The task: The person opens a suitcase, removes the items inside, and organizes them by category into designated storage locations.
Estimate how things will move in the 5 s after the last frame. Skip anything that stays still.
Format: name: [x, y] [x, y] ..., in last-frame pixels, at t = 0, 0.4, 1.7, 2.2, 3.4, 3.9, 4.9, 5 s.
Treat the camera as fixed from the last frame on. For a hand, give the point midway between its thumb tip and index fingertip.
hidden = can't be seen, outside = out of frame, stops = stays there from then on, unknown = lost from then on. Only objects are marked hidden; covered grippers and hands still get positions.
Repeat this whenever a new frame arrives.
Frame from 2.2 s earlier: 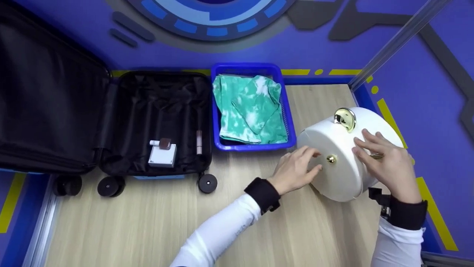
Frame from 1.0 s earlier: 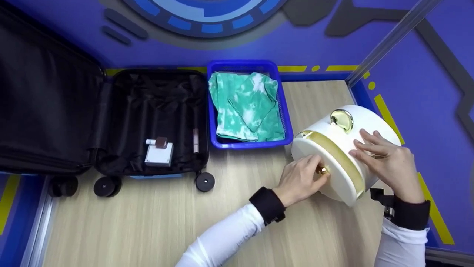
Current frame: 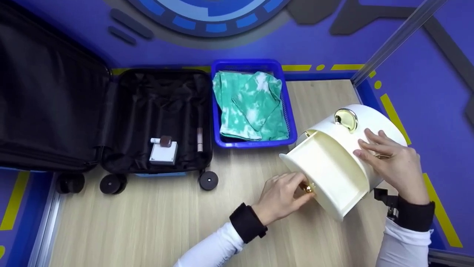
small dark red cosmetic bottle with white cap: [163, 141] [163, 141] hidden [184, 119] [333, 168] [330, 169] [324, 172] [324, 172]
left hand: [311, 193] [262, 166] [172, 144] [195, 123] [332, 173] [331, 177] [305, 189] [306, 192]

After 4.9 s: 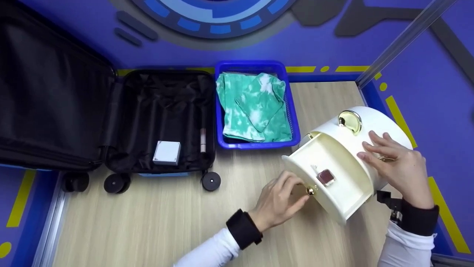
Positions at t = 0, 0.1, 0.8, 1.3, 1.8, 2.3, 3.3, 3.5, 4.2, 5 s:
white arched top drawer with gold knob: [322, 185] [322, 185] [330, 179] [339, 164] [344, 158] stops
white rectangular middle drawer with gold knob: [334, 187] [334, 187] [334, 187] [334, 187] [334, 187] [329, 173] [323, 175] [319, 178] [315, 182] [315, 182]
left hand: [308, 191] [309, 194] [321, 188] [336, 173] [340, 169] [328, 176] [320, 183] [314, 187] [304, 194] [233, 153]

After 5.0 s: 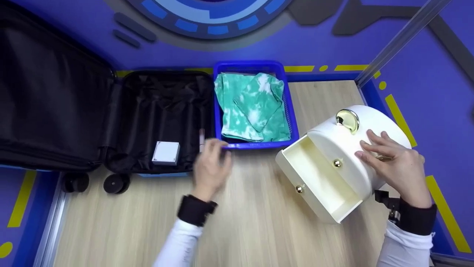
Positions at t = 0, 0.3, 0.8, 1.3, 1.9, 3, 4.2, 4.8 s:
white square compact case: [166, 152] [166, 152] [173, 156] [174, 153] [177, 148] [276, 148] [320, 167] [318, 169]
left hand: [231, 152] [183, 139] [183, 151] [176, 159] [188, 140] [278, 155] [315, 168] [319, 168]

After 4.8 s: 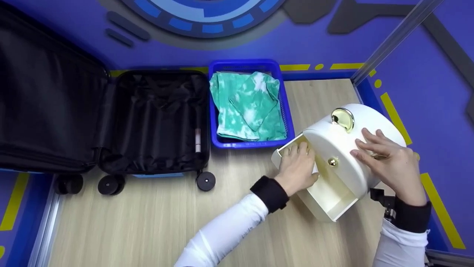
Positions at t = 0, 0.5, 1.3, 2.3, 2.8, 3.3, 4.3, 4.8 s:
white rectangular middle drawer with gold knob: [314, 188] [314, 188] [309, 182] [324, 170] stops
white square compact case: [314, 168] [304, 166] [304, 166] hidden hidden hidden hidden hidden
left hand: [315, 166] [280, 166] [298, 191] [321, 175] [320, 173] [310, 174] [311, 177] [309, 179]

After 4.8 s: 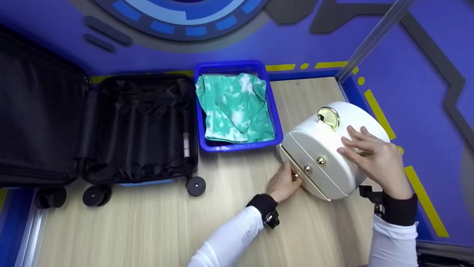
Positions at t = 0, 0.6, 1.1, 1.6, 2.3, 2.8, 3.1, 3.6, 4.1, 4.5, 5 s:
white curved bottom drawer with gold knob: [301, 177] [295, 182] [293, 185] [292, 185] [296, 190] stops
left hand: [299, 178] [291, 187] [284, 194] [281, 193] [216, 127] [192, 124] [193, 133] [193, 134] [187, 131] [186, 104] [241, 118]

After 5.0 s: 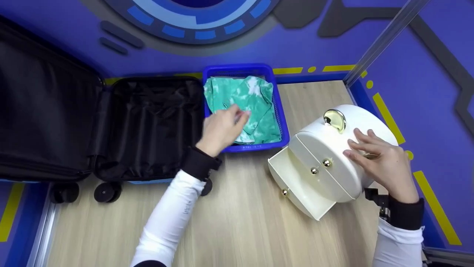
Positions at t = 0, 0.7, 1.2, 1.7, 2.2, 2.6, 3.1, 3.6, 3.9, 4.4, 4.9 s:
white curved bottom drawer with gold knob: [298, 186] [298, 186] [298, 186] [298, 186] [298, 186] [298, 186] [298, 186] [299, 184] [299, 182] [304, 180] [307, 177]
left hand: [248, 119] [297, 172] [301, 188] [302, 192] [304, 186] [296, 174] [285, 194] [290, 194] [291, 190] [299, 185] [306, 179]

